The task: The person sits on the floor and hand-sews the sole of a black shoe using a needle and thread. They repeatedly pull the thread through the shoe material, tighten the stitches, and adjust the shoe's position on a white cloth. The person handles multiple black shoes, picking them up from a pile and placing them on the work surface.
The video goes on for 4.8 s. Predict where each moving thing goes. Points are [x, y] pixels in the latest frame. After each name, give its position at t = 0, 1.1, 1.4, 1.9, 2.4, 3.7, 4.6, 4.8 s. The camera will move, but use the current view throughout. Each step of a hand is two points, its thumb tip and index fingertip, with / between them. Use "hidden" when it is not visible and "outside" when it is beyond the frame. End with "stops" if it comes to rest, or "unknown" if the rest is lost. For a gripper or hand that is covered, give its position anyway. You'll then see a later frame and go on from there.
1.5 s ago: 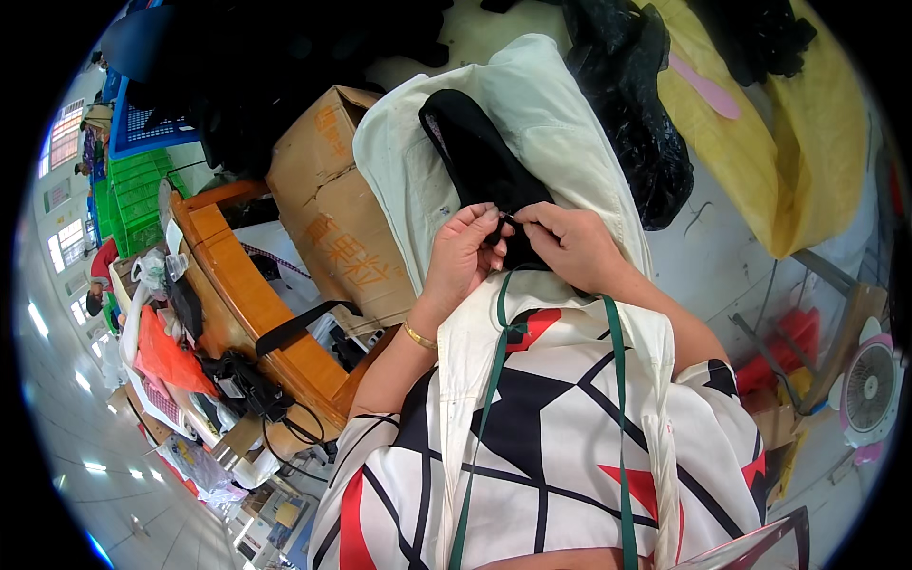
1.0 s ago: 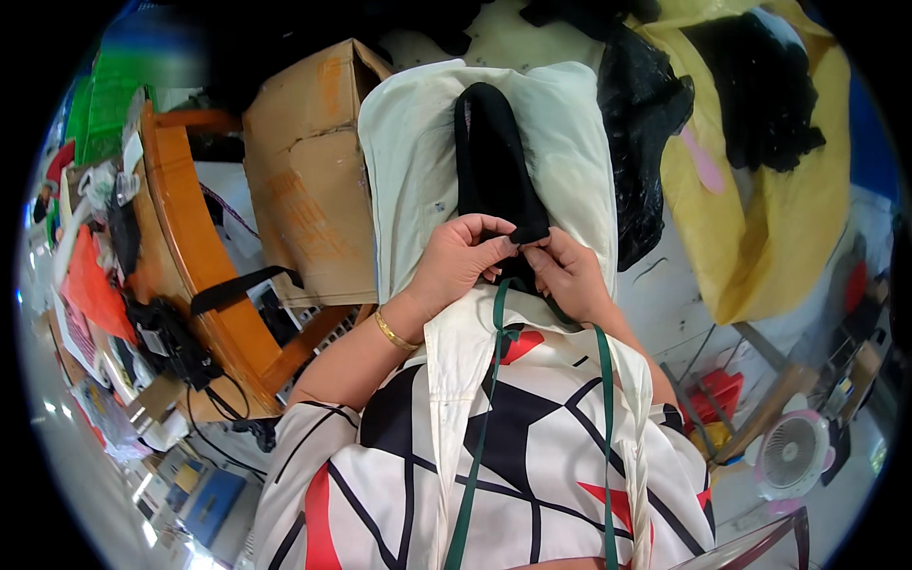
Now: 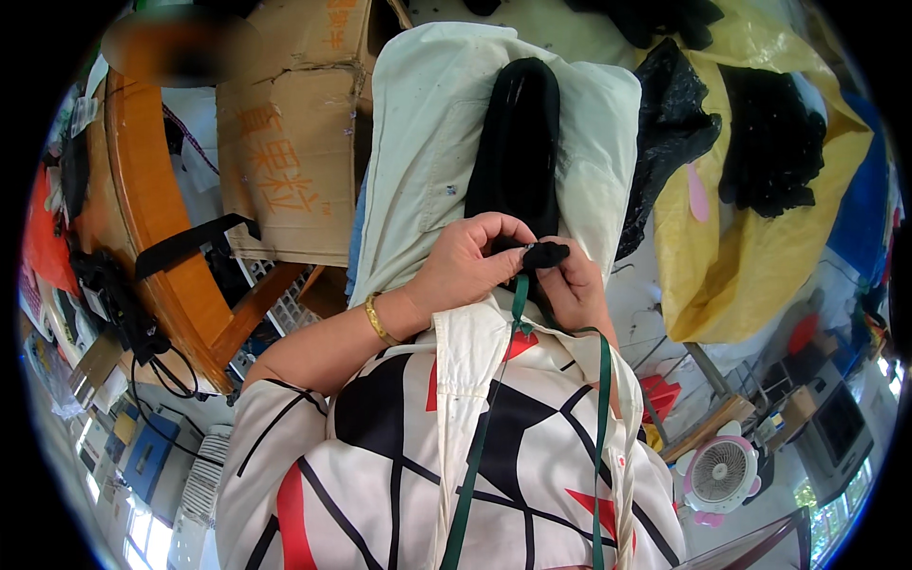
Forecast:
black fabric shoe: [517, 151] [512, 152] [514, 148] [516, 149] [500, 160] stops
sewing needle with thread: [529, 247] [529, 245] [528, 244] [524, 244] [485, 236] [524, 245] [482, 239] [480, 239]
left hand: [527, 257]/[531, 244] [527, 257]/[532, 243] [525, 254]/[527, 239] [522, 252]/[524, 240] [480, 243]/[484, 231] [449, 254]/[472, 251] stops
right hand: [539, 261]/[534, 249] [530, 265]/[539, 228] [530, 273]/[535, 220] [536, 231]/[532, 210] [499, 235]/[502, 230] [539, 250]/[528, 244] [504, 256]/[497, 244] [502, 251]/[495, 240]

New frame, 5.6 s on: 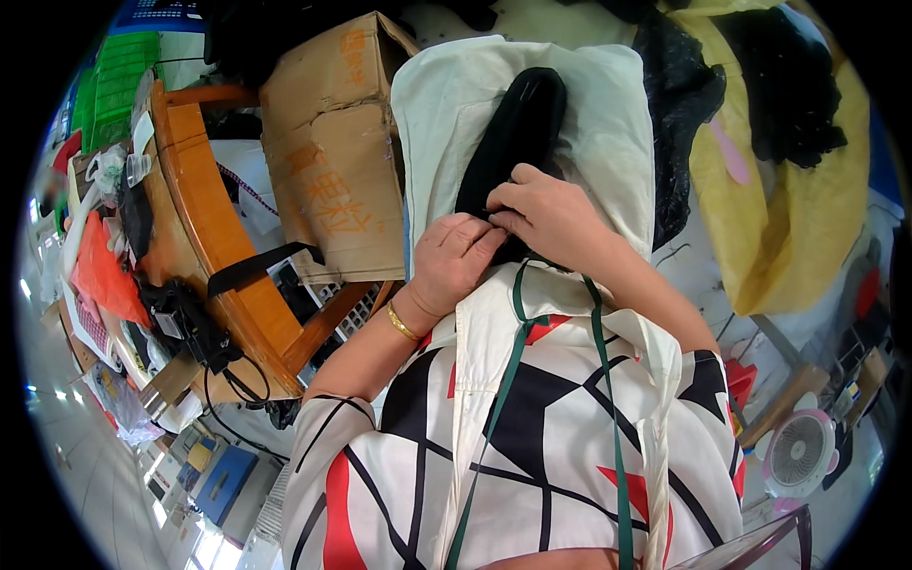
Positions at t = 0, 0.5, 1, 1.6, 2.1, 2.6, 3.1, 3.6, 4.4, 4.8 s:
sewing needle with thread: [487, 215] [520, 153] [524, 174] [513, 226] [509, 226] [503, 224] [498, 219] [488, 219] [495, 161] [490, 188]
right hand: [504, 216]/[504, 208] [521, 157]/[519, 174] [539, 180]/[546, 178] [538, 238]/[533, 230] [534, 240]/[533, 235] [521, 247]/[527, 241] [513, 222]/[521, 213] [500, 213]/[504, 211] [507, 151]/[509, 165] [525, 216]/[519, 207]

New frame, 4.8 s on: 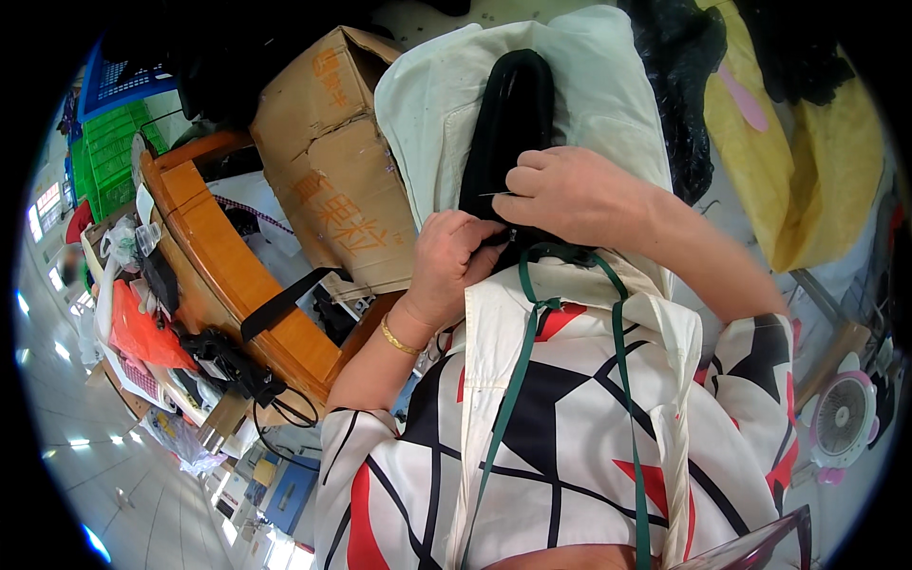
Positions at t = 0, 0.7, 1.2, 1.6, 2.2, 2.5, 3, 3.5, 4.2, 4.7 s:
black fabric shoe: [509, 142] [507, 157] [449, 133] [441, 206] [467, 194] [453, 163] [447, 159] [457, 162] [470, 181] [460, 184]
sewing needle with thread: [489, 195] [529, 159] [472, 177] [436, 162] [467, 159] hidden hidden hidden [464, 175] [442, 175]
left hand: [495, 247]/[497, 233] [495, 248]/[459, 231] [398, 204]/[384, 164] [369, 152]/[410, 127] [411, 155]/[429, 190] [412, 155]/[404, 146] [404, 153]/[397, 171] [431, 162]/[411, 172] [422, 168]/[419, 173] [417, 172]/[419, 174]
right hand: [530, 219]/[522, 210] [544, 196]/[558, 183] [499, 205]/[518, 202] [444, 199]/[478, 187] [463, 186]/[497, 186] [455, 185]/[481, 184] [460, 192]/[486, 199] [456, 220]/[470, 215] [480, 193]/[478, 182] [467, 186]/[464, 178]

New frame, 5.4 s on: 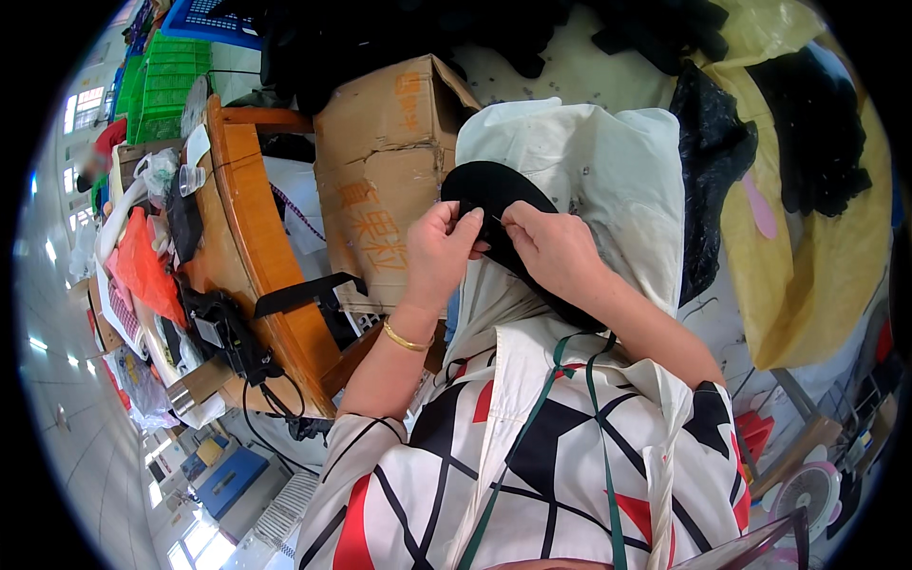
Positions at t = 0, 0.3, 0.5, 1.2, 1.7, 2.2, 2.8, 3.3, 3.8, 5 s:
black fabric shoe: [510, 239] [510, 241] [511, 242] [508, 226] [528, 255] [537, 242] [540, 259] [549, 256] [528, 214] [531, 311]
sewing needle with thread: [497, 218] [495, 219] [497, 220] [492, 218] [513, 185] [537, 148] [531, 208] [544, 189] [588, 162] [584, 274]
left hand: [480, 211]/[479, 220] [477, 209]/[474, 220] [477, 209]/[475, 219] [478, 210]/[479, 221] [486, 212]/[489, 216] [490, 209]/[483, 219] [492, 215]/[486, 220] [520, 224]/[522, 202] [524, 158]/[550, 128] [569, 281]/[558, 280]
right hand: [513, 228]/[514, 224] [514, 229]/[512, 224] [517, 230]/[515, 226] [504, 224]/[509, 217] [487, 200]/[495, 193] [539, 137]/[536, 153] [535, 229]/[563, 231] [536, 207]/[558, 220] [578, 189]/[615, 209] [600, 276]/[603, 275]

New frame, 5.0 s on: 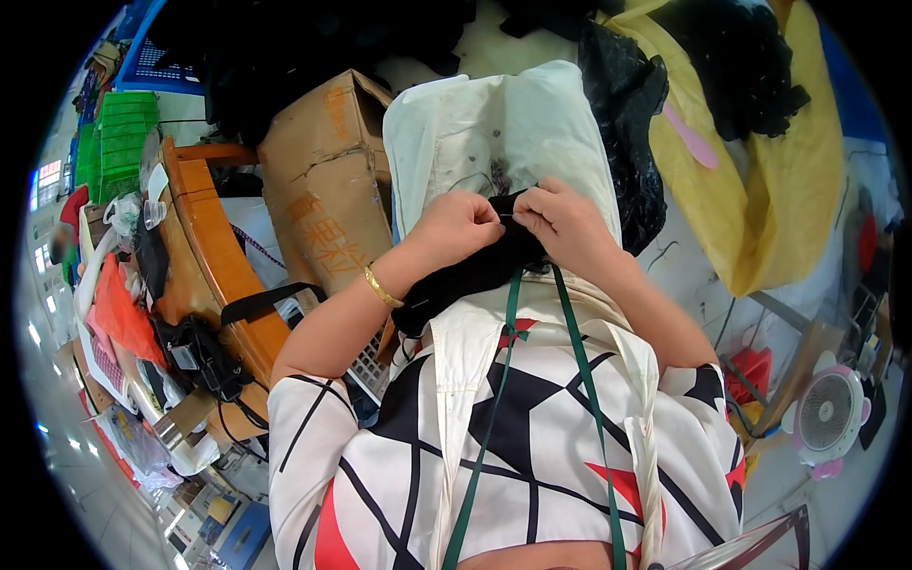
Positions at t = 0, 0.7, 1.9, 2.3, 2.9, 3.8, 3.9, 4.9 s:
black fabric shoe: [470, 268] [468, 265] [471, 264] [473, 262] [479, 272] [492, 236] stops
sewing needle with thread: [507, 215] [498, 208] [512, 193] [530, 178] [517, 229] hidden hidden [499, 232]
small thread snips: [518, 311] [518, 311] [518, 311] [518, 311] [518, 311] [563, 242] [549, 239] [541, 241]
left hand: [499, 230]/[490, 234] [490, 220]/[487, 220] [500, 225]/[484, 227] [506, 221]/[489, 208] [504, 246]/[499, 256] [523, 288]/[512, 284] [522, 288]/[513, 284] [496, 240]/[500, 257]
right hand: [523, 213]/[526, 212] [516, 217]/[516, 217] [525, 197]/[526, 199] [538, 182]/[540, 182] [535, 244]/[557, 239] [568, 251]/[570, 226] [552, 247]/[556, 220] [510, 240]/[506, 231]

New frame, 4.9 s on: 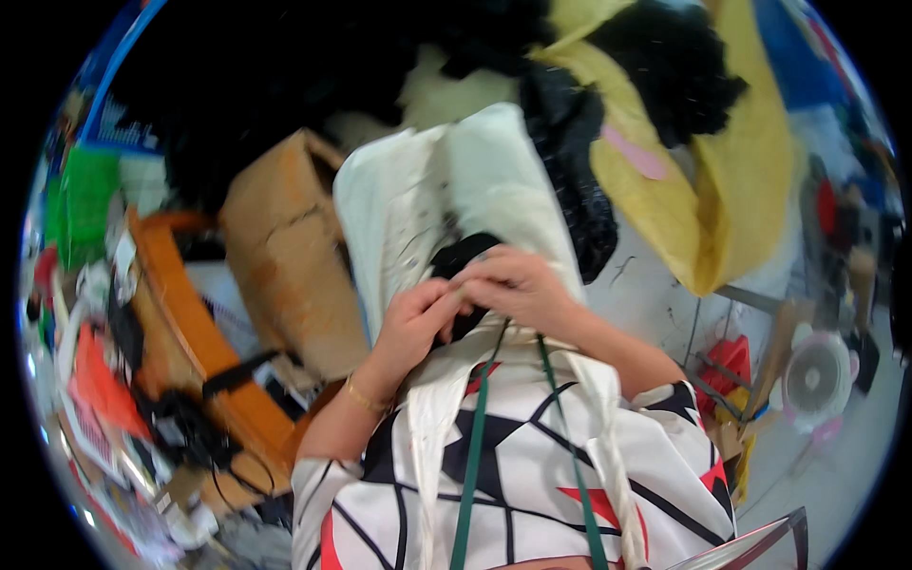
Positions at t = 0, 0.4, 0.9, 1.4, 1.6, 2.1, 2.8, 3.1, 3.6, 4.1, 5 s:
black fabric shoe: [459, 278] [459, 278] [435, 275] [418, 290] [470, 248] hidden hidden hidden hidden hidden hidden
sewing needle with thread: [459, 285] hidden hidden hidden hidden hidden hidden hidden [405, 236] [356, 242] [407, 216]
left hand: [457, 292]/[463, 308] [448, 290]/[437, 295] [442, 314]/[444, 299] [452, 304]/[441, 309] [463, 295]/[450, 279] [447, 307]/[450, 297] [393, 286]/[391, 291] [388, 286]/[389, 291] [322, 286]/[326, 298] [333, 244]/[334, 254] [377, 227]/[392, 236]
right hand: [470, 291]/[465, 283] [495, 228]/[488, 243] [497, 256]/[516, 254] [478, 265]/[491, 264] [551, 214]/[540, 206] [564, 164]/[552, 165] [487, 199]/[486, 203] [482, 217]/[483, 217] [417, 236]/[412, 229] [369, 250]/[374, 246] [415, 204]/[408, 213]

